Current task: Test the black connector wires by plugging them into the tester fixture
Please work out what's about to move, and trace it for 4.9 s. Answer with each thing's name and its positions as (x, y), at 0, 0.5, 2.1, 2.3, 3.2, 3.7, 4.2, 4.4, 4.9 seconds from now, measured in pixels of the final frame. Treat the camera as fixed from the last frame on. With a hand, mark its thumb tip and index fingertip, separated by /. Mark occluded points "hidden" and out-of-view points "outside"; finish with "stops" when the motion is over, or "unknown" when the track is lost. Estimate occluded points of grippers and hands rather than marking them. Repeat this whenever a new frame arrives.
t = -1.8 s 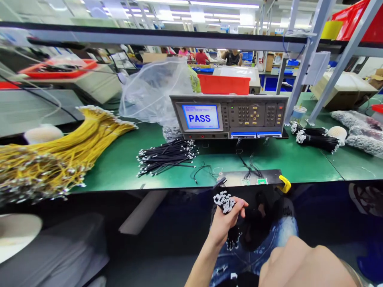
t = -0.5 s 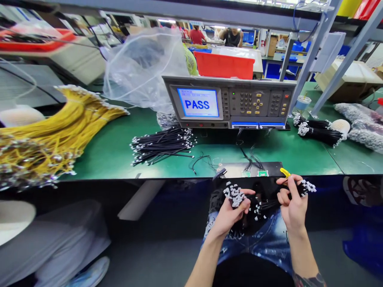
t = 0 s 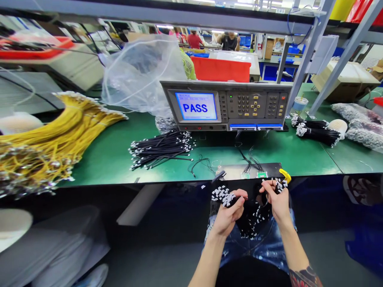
bundle of black wires with white connectors: (226, 200) (234, 198) (233, 185) (235, 190) (236, 201) (237, 200) (226, 197) (221, 196) (227, 194)
bundle of black wires with white connectors: (275, 190) (275, 186) (274, 186) (273, 188) (295, 189) (293, 191) (288, 186) (280, 187) (273, 186)
left hand: (245, 198)/(246, 197) (250, 192)/(253, 198) (247, 178)/(248, 184) (252, 186)/(252, 193) (253, 198)/(252, 192) (255, 199)/(252, 197) unknown
right hand: (264, 181)/(264, 184) (261, 177)/(264, 182) (261, 178)/(260, 182) (263, 182)/(263, 192) (286, 177)/(283, 180) (284, 178)/(281, 180) (276, 180)/(272, 183) (268, 179)/(265, 183) (261, 178)/(259, 185)

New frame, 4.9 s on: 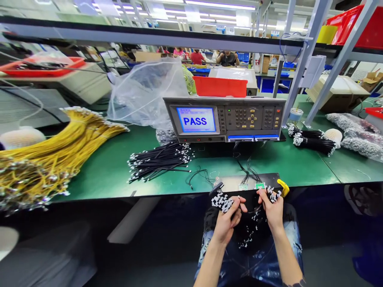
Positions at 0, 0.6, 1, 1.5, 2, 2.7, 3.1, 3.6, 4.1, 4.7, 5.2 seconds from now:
bundle of black wires with white connectors: (225, 206) (232, 199) (231, 200) (230, 198) (243, 212) (244, 213) (233, 208) (228, 206) (236, 205) (231, 204) (233, 199)
bundle of black wires with white connectors: (272, 197) (273, 194) (272, 195) (270, 194) (270, 203) (276, 205) (293, 198) (274, 198) (272, 195) stops
left hand: (240, 198)/(244, 201) (246, 191)/(247, 196) (244, 190)/(247, 197) (245, 189)/(247, 197) (260, 211)/(257, 219) (258, 207)/(261, 215) (248, 202)/(250, 207) (247, 203)/(249, 204) (252, 200)/(252, 207) (247, 195)/(248, 199) (249, 192)/(249, 196)
right hand: (259, 188)/(258, 196) (260, 187)/(258, 194) (260, 187)/(258, 193) (259, 188)/(256, 195) (260, 200)/(259, 204) (263, 196)/(260, 197) (284, 188)/(280, 190) (263, 190)/(262, 196) (259, 189)/(259, 196) stops

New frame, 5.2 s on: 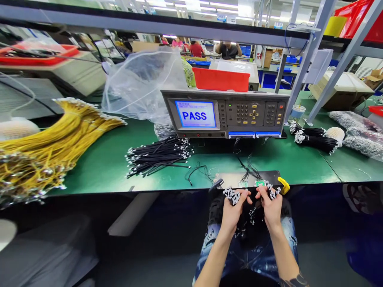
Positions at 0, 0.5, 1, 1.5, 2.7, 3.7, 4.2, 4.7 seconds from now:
bundle of black wires with white connectors: (233, 198) (230, 198) (229, 195) (241, 210) (244, 212) (228, 204) stops
bundle of black wires with white connectors: (272, 194) (272, 195) (271, 194) (278, 198) (269, 202) (293, 195) (274, 193) (274, 195)
left hand: (249, 191)/(249, 194) (243, 188)/(245, 194) (245, 187)/(245, 193) (263, 218)/(260, 219) (261, 219)/(265, 228) (246, 199)/(247, 200) (243, 199)/(245, 204) (246, 196)/(251, 197)
right hand: (260, 186)/(258, 193) (260, 186)/(257, 192) (260, 187)/(256, 193) (266, 194)/(264, 197) (254, 202)/(249, 204) (284, 184)/(282, 188) (260, 187)/(260, 191) (260, 187)/(260, 191)

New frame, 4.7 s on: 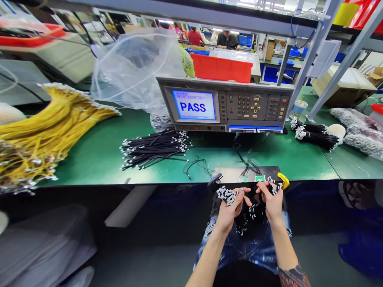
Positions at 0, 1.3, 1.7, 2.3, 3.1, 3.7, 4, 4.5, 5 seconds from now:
bundle of black wires with white connectors: (227, 197) (230, 188) (230, 189) (245, 203) (222, 193) (229, 193) (230, 191) (229, 188) (229, 188)
bundle of black wires with white connectors: (273, 189) (273, 186) (271, 191) (268, 200) (276, 187) stops
left hand: (245, 190)/(250, 191) (245, 181)/(247, 188) (249, 186)/(249, 193) (262, 209)/(258, 213) (240, 189)/(244, 189) (248, 188)/(248, 194) (249, 184)/(249, 190) (246, 182)/(246, 188) (246, 182)/(247, 188)
right hand: (259, 181)/(259, 185) (259, 180)/(259, 184) (262, 184)/(259, 193) (251, 201)/(251, 199) (262, 181)/(262, 187) (260, 180)/(260, 185) stops

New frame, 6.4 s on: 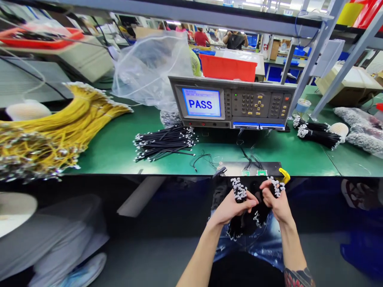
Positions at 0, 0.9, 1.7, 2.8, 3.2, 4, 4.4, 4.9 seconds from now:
bundle of black wires with white connectors: (240, 195) (222, 184) (234, 188) (232, 182) (240, 197) (242, 196) (243, 200) (227, 194)
bundle of black wires with white connectors: (275, 189) (281, 182) (274, 183) (270, 182) (285, 184) (275, 187) (273, 191) (276, 183)
left hand: (260, 202)/(256, 204) (241, 184)/(242, 182) (251, 183)/(252, 189) (250, 177)/(250, 185) (259, 204)/(261, 204) (258, 195)/(258, 209) (256, 199)/(257, 215) (243, 191)/(244, 192)
right hand: (262, 188)/(261, 190) (268, 176)/(267, 182) (262, 174)/(259, 181) (260, 175)/(258, 184) (273, 179)/(270, 187) (262, 183)/(257, 185) (262, 191)/(253, 193) (264, 176)/(261, 182)

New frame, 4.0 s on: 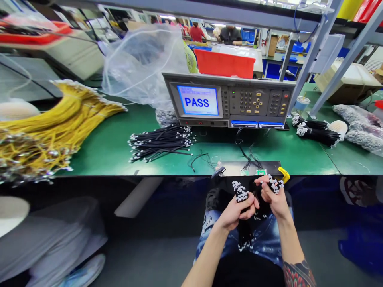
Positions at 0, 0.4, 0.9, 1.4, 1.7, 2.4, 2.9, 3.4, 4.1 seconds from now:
bundle of black wires with white connectors: (241, 196) (242, 201) (225, 194) (218, 194) (227, 192) (230, 184) (231, 185) (232, 184) (231, 187)
left hand: (257, 195)/(257, 209) (256, 200)/(257, 216) (242, 191)/(243, 192) (236, 193)/(238, 190) (243, 189)/(247, 193) (249, 178)/(249, 183) (245, 176)/(246, 183) (244, 176)/(247, 183) (250, 183)/(248, 189)
right hand: (261, 183)/(256, 185) (262, 192)/(252, 193) (263, 176)/(260, 181) (261, 176)/(259, 182) (260, 176)/(259, 183) (261, 175)/(258, 183) (261, 175)/(259, 183) (261, 176)/(259, 181) (265, 178)/(264, 187)

